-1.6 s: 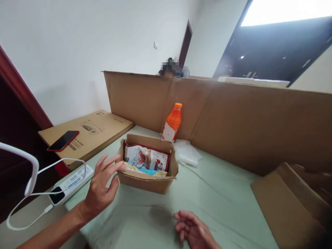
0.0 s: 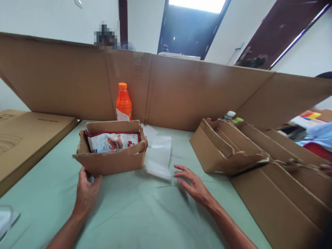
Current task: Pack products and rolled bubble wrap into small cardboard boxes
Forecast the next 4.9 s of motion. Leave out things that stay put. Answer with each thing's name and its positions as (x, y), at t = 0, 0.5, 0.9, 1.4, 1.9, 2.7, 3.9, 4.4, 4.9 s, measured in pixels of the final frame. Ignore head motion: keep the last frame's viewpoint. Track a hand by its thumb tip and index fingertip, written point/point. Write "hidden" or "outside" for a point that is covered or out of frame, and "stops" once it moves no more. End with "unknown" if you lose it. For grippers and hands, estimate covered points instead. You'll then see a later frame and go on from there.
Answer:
bubble wrap roll: (159, 159) (156, 180) (157, 186) (157, 205) (157, 214) (155, 225) (151, 223) (144, 248) outside
left hand: (101, 173)/(92, 163) (91, 192)/(77, 176) (120, 235)/(121, 209) outside outside outside/(147, 230) (140, 232)/(144, 213) (138, 248)/(127, 211) (130, 226)/(129, 200)
right hand: (179, 177)/(176, 176) (152, 223)/(148, 190) (160, 225)/(151, 206) outside/(167, 233) outside outside outside/(157, 237) outside/(156, 247) (156, 247)/(155, 243)

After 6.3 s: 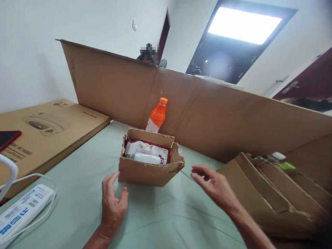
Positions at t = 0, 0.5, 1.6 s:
small cardboard box with white packet: (149, 159) (167, 185) outside
left hand: (123, 185)/(120, 173) (137, 202)/(132, 186) outside
right hand: (191, 171)/(189, 168) (193, 219)/(192, 211) outside

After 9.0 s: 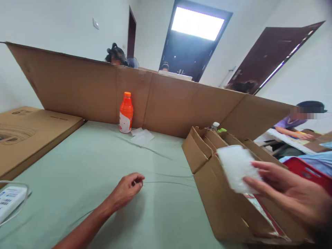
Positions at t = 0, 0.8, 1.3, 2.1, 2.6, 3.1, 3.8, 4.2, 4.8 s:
bubble wrap roll: hidden hidden hidden (210, 125) (139, 132) (132, 139) stops
bubble wrap roll: (176, 151) (139, 130) stops
left hand: (140, 183)/(144, 181) (132, 171)/(136, 168) (132, 171)/(135, 169) (131, 170)/(136, 168) (131, 170)/(137, 168) (131, 171)/(136, 168) (132, 173)/(132, 171) (133, 172)/(134, 170) (131, 171)/(135, 169)

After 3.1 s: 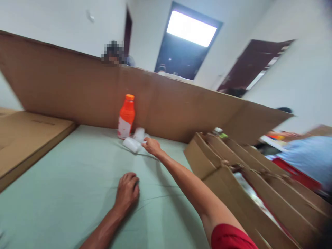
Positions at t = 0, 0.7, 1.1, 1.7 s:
right hand: (140, 144)/(142, 142) (288, 207)/(287, 207) unknown

